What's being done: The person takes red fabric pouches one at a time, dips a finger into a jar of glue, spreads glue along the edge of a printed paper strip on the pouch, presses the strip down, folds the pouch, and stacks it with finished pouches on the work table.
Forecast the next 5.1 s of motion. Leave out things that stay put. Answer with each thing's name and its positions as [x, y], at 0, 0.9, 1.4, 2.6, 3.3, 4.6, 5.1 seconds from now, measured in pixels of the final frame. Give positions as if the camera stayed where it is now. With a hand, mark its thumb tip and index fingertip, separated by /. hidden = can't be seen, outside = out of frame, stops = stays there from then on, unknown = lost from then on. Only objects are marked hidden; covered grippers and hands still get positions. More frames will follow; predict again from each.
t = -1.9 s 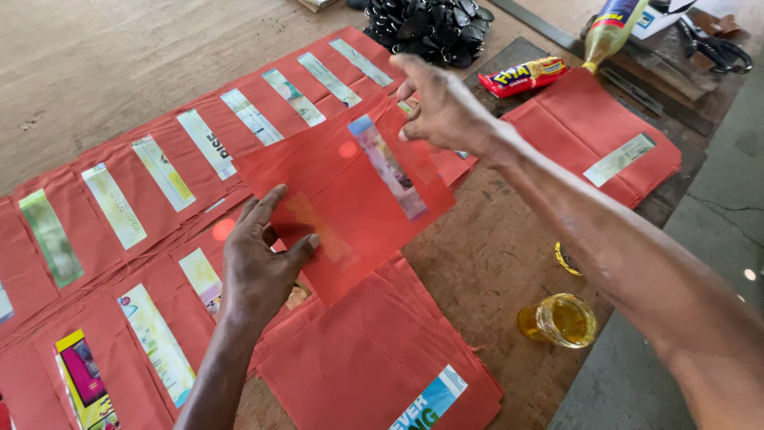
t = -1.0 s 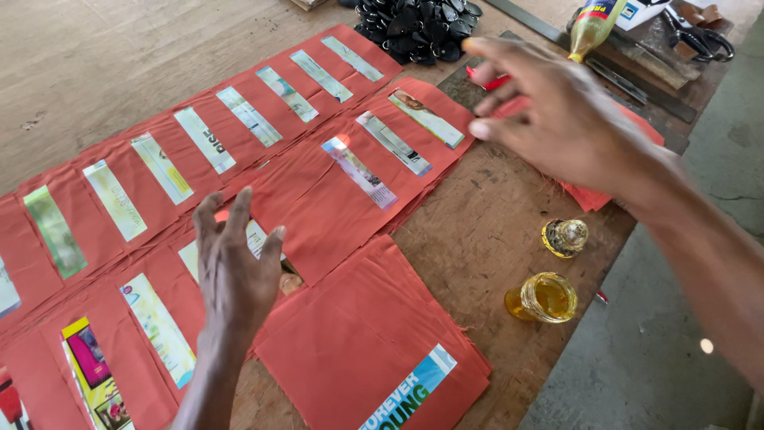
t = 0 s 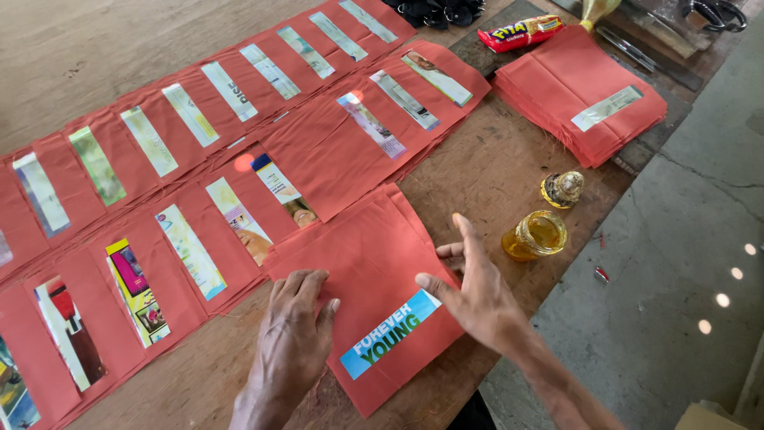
red pouch with blue Forever Young strip: [368, 299] [378, 305] [420, 355] [438, 372] [369, 342] [369, 342] outside
stack of red pouches: [368, 299] [378, 305] [414, 347] [423, 349] [275, 354] stops
left hand: [335, 305]/[323, 272] [295, 233]/[285, 200] [300, 222]/[283, 183] [327, 296]/[351, 266] [302, 311]/[281, 274] [237, 377]/[223, 331] [225, 398]/[226, 382]
right hand: [418, 280]/[462, 213] [421, 296]/[449, 213] [465, 362]/[476, 264] [512, 396]/[481, 264] [417, 259]/[406, 199] [309, 345]/[292, 273] [282, 386]/[263, 302]

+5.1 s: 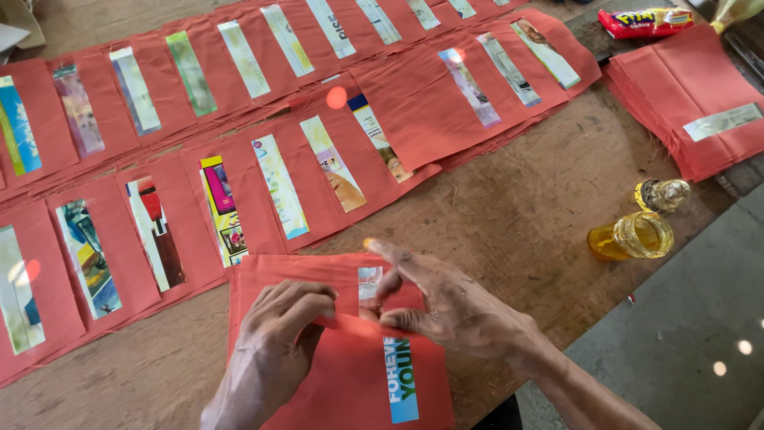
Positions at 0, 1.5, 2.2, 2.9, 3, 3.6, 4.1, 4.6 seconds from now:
red pouch with blue Forever Young strip: [352, 370] [570, 312] [582, 317] [568, 290] [568, 290] [560, 292] stops
left hand: [318, 324]/[326, 309] [588, 295]/[595, 242] [557, 284]/[573, 227] [542, 267]/[567, 208] [544, 267]/[568, 208] [540, 265]/[558, 220] [535, 265]/[552, 213] [530, 265]/[550, 212]
right hand: [386, 325]/[373, 240] [678, 282]/[668, 226] outside [626, 372]/[628, 293] [622, 368]/[621, 292] [578, 422]/[548, 359] [620, 365]/[619, 293] [600, 391]/[563, 331]

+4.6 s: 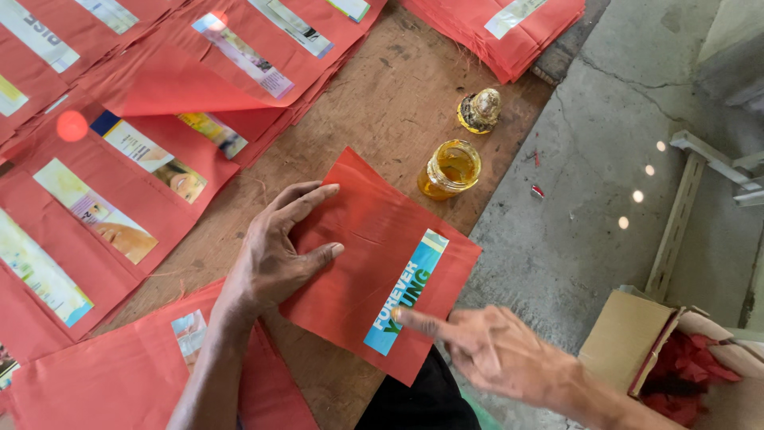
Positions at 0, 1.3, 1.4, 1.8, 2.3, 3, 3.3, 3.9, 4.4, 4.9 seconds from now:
red pouch with blue Forever Young strip: [377, 265] [375, 266] [377, 265] [376, 265] [374, 266] [379, 269] [382, 270] [457, 255] outside [161, 129]
left hand: [335, 253]/[335, 187] [326, 258]/[329, 186] [328, 258]/[331, 186] [331, 259]/[336, 185] [334, 260]/[337, 189] [332, 258]/[337, 212] [323, 270]/[337, 236] [313, 267]/[334, 223] outside [89, 181]/outside
right hand: [459, 341]/[407, 298] [444, 338]/[386, 295] [466, 311]/[403, 271] [473, 287]/[427, 239] [478, 298]/[435, 236] [457, 302]/[489, 254] [449, 296]/[482, 252] [567, 303]/[574, 277] outside [172, 37]/outside

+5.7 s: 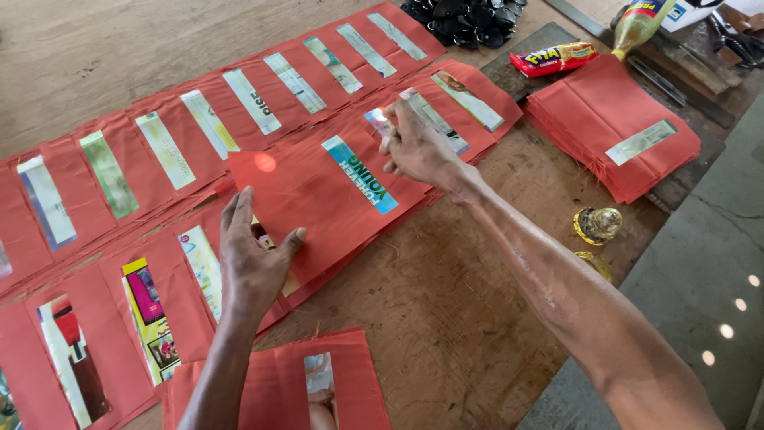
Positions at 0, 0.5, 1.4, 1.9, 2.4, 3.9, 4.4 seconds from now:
red pouch with brown and purple photo strip: [284, 386] [284, 386] outside outside [417, 377] [492, 358] [481, 353]
left hand: [302, 232]/[244, 186] [318, 254]/[273, 194] [330, 369]/[337, 355] [361, 410]/[347, 346] [381, 324]/[362, 306] [476, 336]/[514, 304] [482, 338]/[515, 304]
right hand: [393, 140]/[385, 116] [386, 147]/[382, 120] [401, 378]/[394, 328] [403, 406]/[421, 328] [617, 396]/[627, 317] outside outside/[577, 352]

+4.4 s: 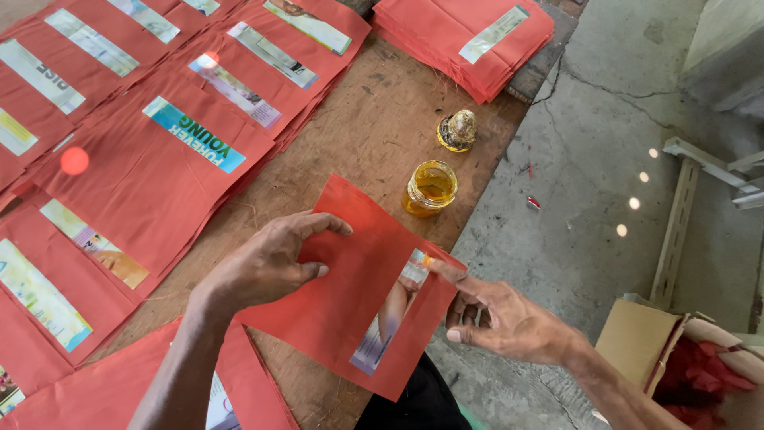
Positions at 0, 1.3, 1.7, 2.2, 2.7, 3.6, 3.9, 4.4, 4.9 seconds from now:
red pouch with brown and purple photo strip: [352, 287] [352, 287] [352, 287] [345, 294] [344, 294] [350, 300] [354, 294] [402, 367] [145, 306]
left hand: [323, 274]/[352, 231] [321, 251]/[330, 227] [316, 256]/[326, 228] [310, 260]/[321, 233] [308, 259]/[320, 232] [317, 268]/[332, 235] [310, 281]/[332, 240] [325, 415]/[314, 406] [104, 370]/[14, 293]
right hand: [447, 339]/[433, 260] [443, 314]/[419, 238] [439, 350]/[392, 294] [426, 377]/[376, 331] [432, 366]/[385, 323] [464, 343]/[409, 295] [439, 372]/[395, 323] [464, 327]/[467, 223] [230, 194]/[203, 89]

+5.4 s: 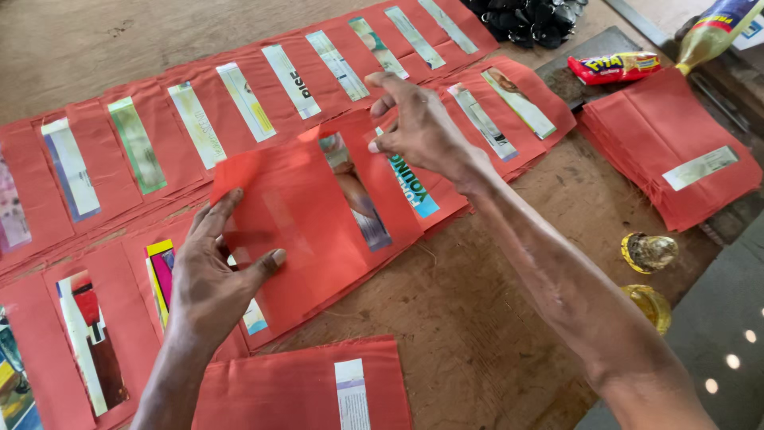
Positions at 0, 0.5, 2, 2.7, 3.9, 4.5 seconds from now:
red pouch with white and dark strip: [301, 389] [301, 389] outside outside [549, 410] outside
left hand: [283, 258]/[239, 187] [278, 251]/[234, 187] outside/[350, 422] [361, 404]/[365, 386] [491, 398]/[471, 302] outside
right hand: [370, 143]/[368, 74] [371, 129]/[363, 69] outside/[396, 408] outside outside [692, 391]/[668, 333]

